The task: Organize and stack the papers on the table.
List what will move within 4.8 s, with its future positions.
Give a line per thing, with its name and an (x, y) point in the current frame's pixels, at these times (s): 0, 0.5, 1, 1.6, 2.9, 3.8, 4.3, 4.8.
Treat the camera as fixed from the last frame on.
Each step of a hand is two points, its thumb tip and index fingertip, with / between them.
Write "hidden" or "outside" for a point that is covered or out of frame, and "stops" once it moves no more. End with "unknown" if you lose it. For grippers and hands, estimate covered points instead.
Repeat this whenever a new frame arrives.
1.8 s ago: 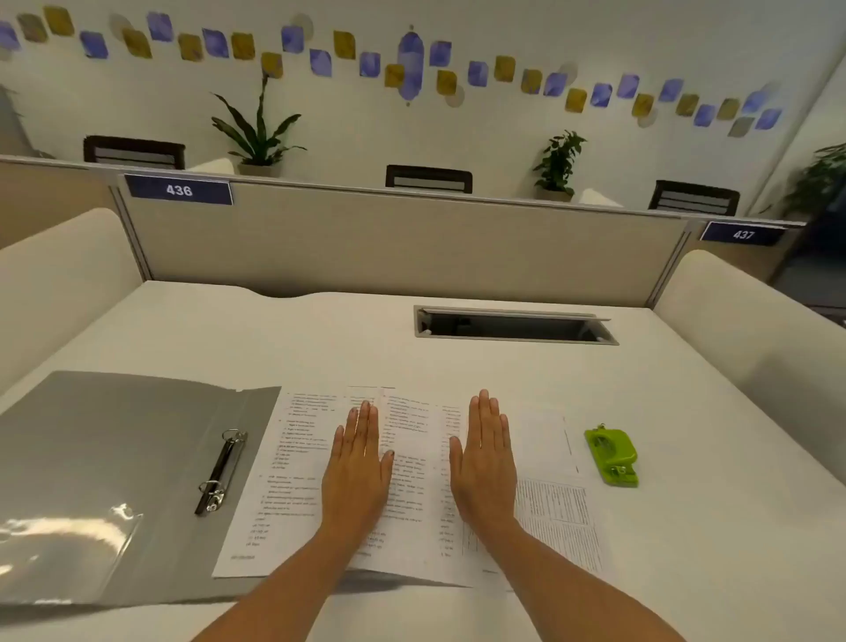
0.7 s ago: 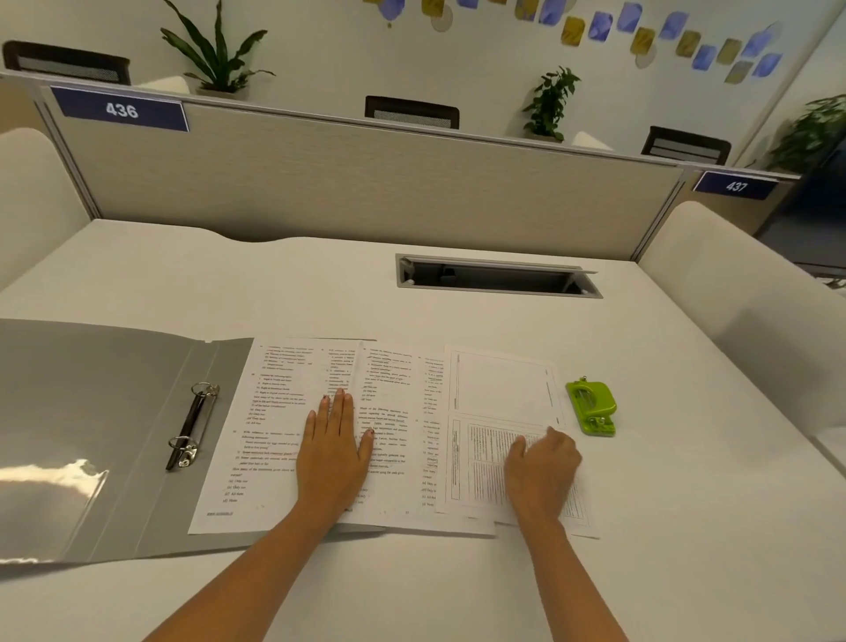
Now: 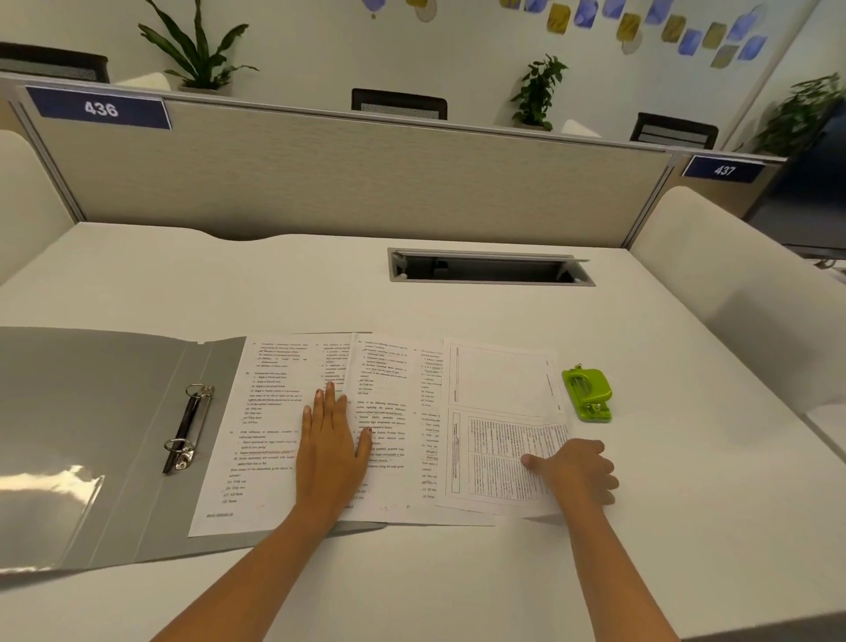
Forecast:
printed sheet with boxed text: (506, 424) (517, 392) (417, 373) (343, 413) (288, 422) (286, 436) (351, 528) hidden
two-column printed sheet: (400, 424) (400, 424) (400, 424) (400, 424) (440, 415) (410, 302) (356, 396) (406, 314)
left hand: (365, 428)/(338, 399) (370, 427)/(341, 393) (317, 352)/(347, 357) (294, 412)/(277, 381) (237, 425)/(231, 400) (265, 414)/(259, 392) (307, 412)/(295, 375) (327, 341)/(331, 333)
right hand: (524, 457)/(586, 461) (560, 407)/(569, 398) (469, 406)/(477, 392) (470, 458)/(478, 427) (472, 446)/(508, 432) (489, 342)/(490, 340) (434, 409)/(435, 403) (483, 372)/(490, 360)

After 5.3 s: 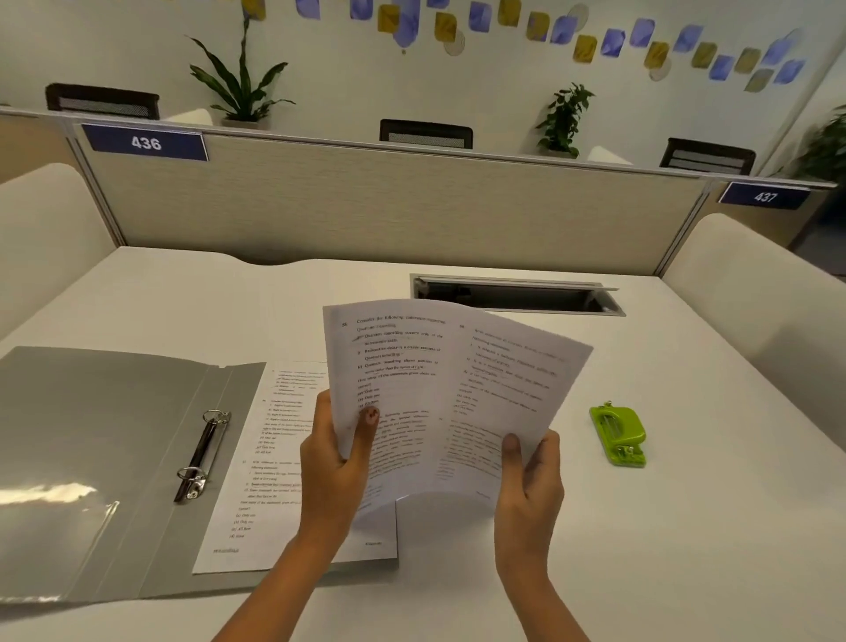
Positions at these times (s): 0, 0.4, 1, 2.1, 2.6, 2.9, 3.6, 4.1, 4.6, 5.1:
two-column printed sheet: (443, 404) (433, 396) (317, 410) (232, 459) (270, 462) (259, 470) hidden hidden hidden hidden
two-column printed sheet: (275, 470) (275, 470) (275, 470) (366, 457) (440, 379) (348, 368) (356, 438) (427, 417) (509, 325) (514, 338)
left hand: (373, 416)/(358, 384) (364, 425)/(353, 400) (255, 420)/(256, 420) (179, 479)/(183, 473) (213, 470)/(214, 466) (242, 455)/(245, 449) (309, 432)/(314, 413) (330, 399)/(355, 380) (415, 359)/(406, 334) (438, 359)/(436, 336)
right hand: (515, 432)/(512, 430) (509, 436)/(501, 437) (486, 431)/(472, 421) (410, 485)/(448, 477) (519, 388)/(512, 378) (478, 366)/(479, 350) (434, 446)/(446, 427) (485, 424)/(491, 415) (541, 392)/(557, 388) (548, 385)/(561, 370)

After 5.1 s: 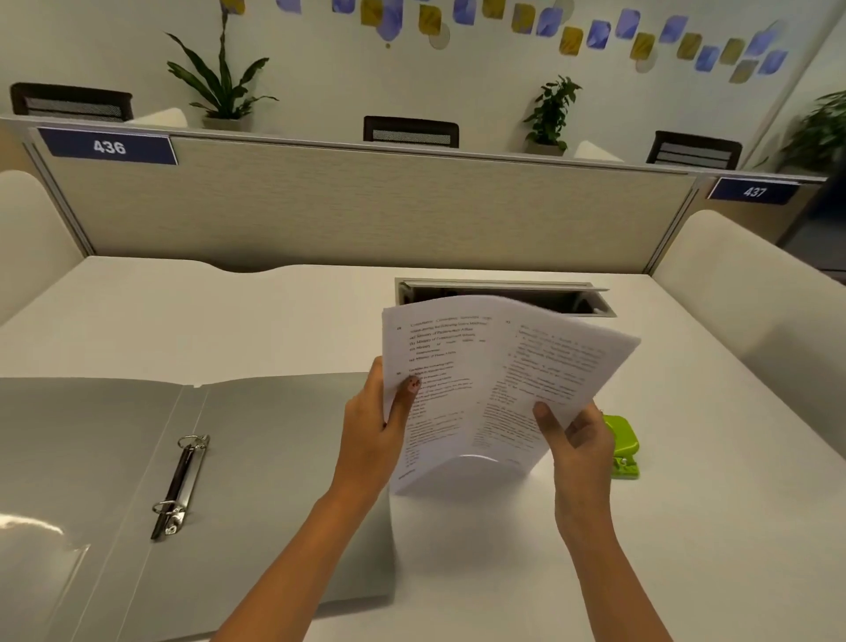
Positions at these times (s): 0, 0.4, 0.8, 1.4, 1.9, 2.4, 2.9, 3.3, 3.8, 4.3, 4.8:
two-column printed sheet: (486, 387) (496, 385) (490, 390) (485, 379) (420, 351) (441, 358) (438, 399) (435, 405) (433, 404) (424, 412) (436, 401)
left hand: (417, 382)/(414, 356) (429, 387)/(417, 359) (418, 394)/(412, 372) (398, 388)/(400, 367) (355, 386)/(349, 366) (321, 379)/(322, 364) (331, 397)/(333, 394) (332, 411)/(339, 397) (336, 421)/(335, 403) (330, 434)/(330, 423) (351, 450)/(351, 434)
right hand: (535, 403)/(549, 387) (536, 415)/(549, 398) (528, 429)/(547, 412) (525, 449)/(541, 436) (499, 429)/(506, 406) (542, 393)/(548, 382) (533, 423)/(542, 408) (526, 434)/(534, 422) (522, 447)/(528, 432) (519, 451)/(521, 438) (463, 441)/(480, 409)

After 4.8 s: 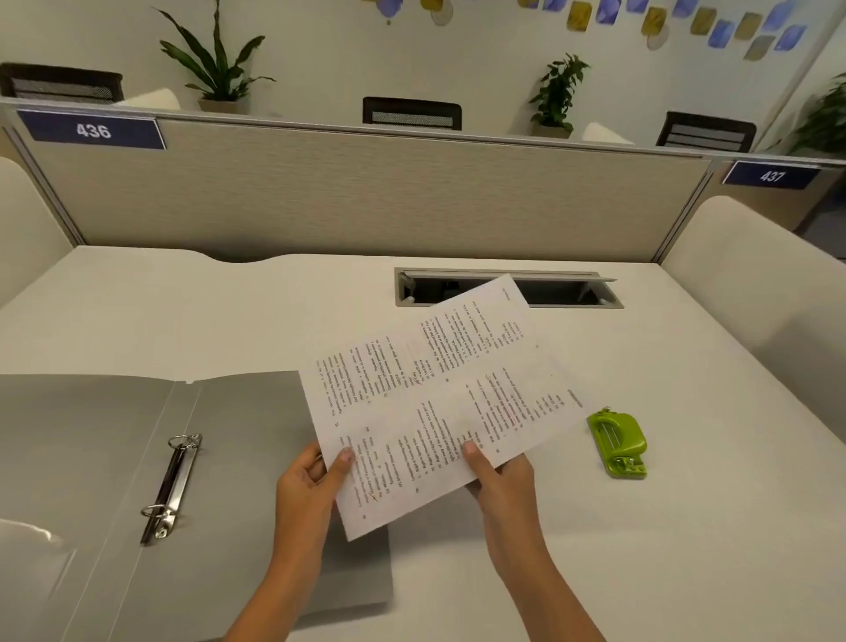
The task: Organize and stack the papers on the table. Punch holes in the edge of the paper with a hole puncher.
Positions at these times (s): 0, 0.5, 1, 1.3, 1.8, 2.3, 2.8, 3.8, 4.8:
two-column printed sheet: (436, 401) (453, 376) (485, 385) (489, 388) (494, 385) (495, 423) (524, 438) (548, 457) (549, 446)
left hand: (347, 453)/(347, 435) (347, 394)/(358, 375) (401, 395)/(406, 380) (416, 393)/(419, 374) (432, 425)/(431, 406) (449, 431)/(449, 419) (484, 441)/(481, 433) (511, 458)/(510, 451) (513, 446)/(511, 438)
right hand: (464, 443)/(482, 409) (503, 408)/(508, 398) (534, 417)/(544, 398) (543, 419)/(553, 401) (541, 432)/(553, 416) (581, 433)/(591, 419) (640, 429)/(647, 412) (629, 427)/(632, 409) (624, 426)/(628, 410)

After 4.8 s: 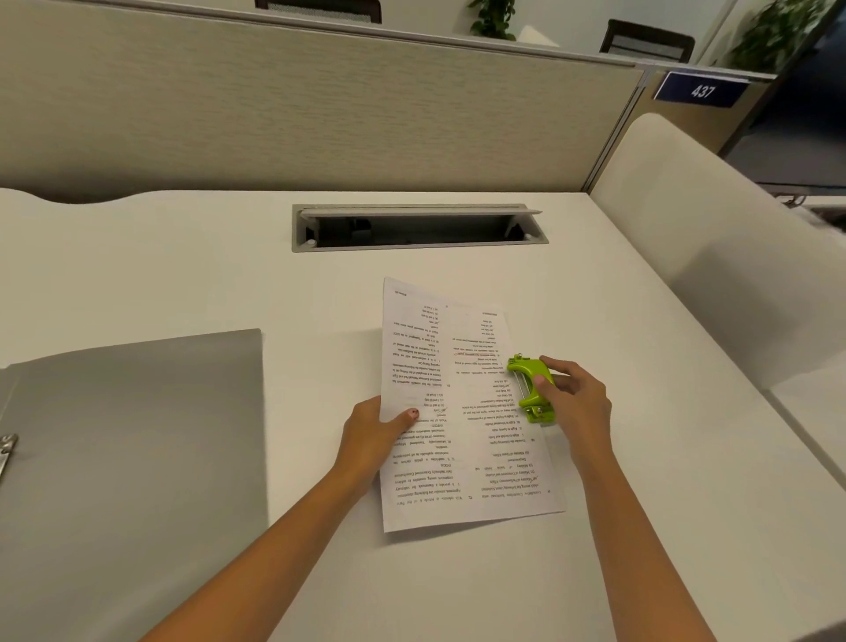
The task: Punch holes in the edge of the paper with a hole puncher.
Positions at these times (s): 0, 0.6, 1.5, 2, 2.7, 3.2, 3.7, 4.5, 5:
two-column printed sheet: (456, 404) (460, 409) (456, 414) (459, 415) (457, 412) (458, 414) (456, 414) (431, 417) (368, 405)
left hand: (417, 408)/(416, 399) (419, 410)/(415, 399) (421, 414)/(418, 402) (422, 413)/(419, 403) (422, 413)/(418, 404) (421, 412)/(418, 403) (422, 412)/(417, 403) (395, 422)/(392, 410) (326, 424)/(325, 407)
right hand: (536, 375)/(541, 357) (534, 372)/(538, 360) (534, 384)/(539, 382) (532, 385)/(541, 382) (530, 385)/(540, 382) (527, 387)/(540, 384) (529, 392)/(547, 389) (539, 371)/(556, 373) (474, 350)/(478, 350)

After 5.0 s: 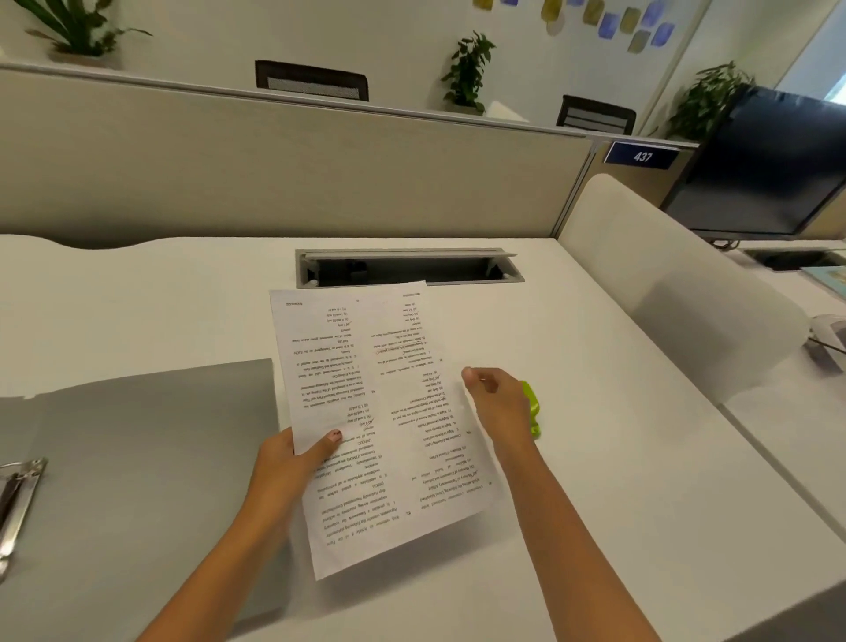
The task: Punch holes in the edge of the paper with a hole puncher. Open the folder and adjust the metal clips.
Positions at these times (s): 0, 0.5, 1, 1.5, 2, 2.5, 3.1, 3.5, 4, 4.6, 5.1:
two-column printed sheet: (379, 417) (340, 402) (397, 378) (326, 405) (351, 416) (387, 446) (387, 465) (401, 456) stops
left hand: (341, 436)/(338, 422) (289, 440)/(277, 420) (330, 364)/(297, 282) (273, 356)/(294, 360) (272, 416)/(286, 414) (318, 453)/(313, 451) (323, 463)/(303, 469) (204, 463)/(209, 462) outside outside outside
right hand: (467, 369)/(470, 370) (426, 356)/(429, 354) (362, 330)/(378, 325) (356, 348)/(368, 301) (433, 418)/(431, 407) (467, 427)/(459, 416) (466, 446)/(473, 420) (331, 442)/(312, 421) (89, 565)/(92, 522) (120, 574)/(131, 512) outside

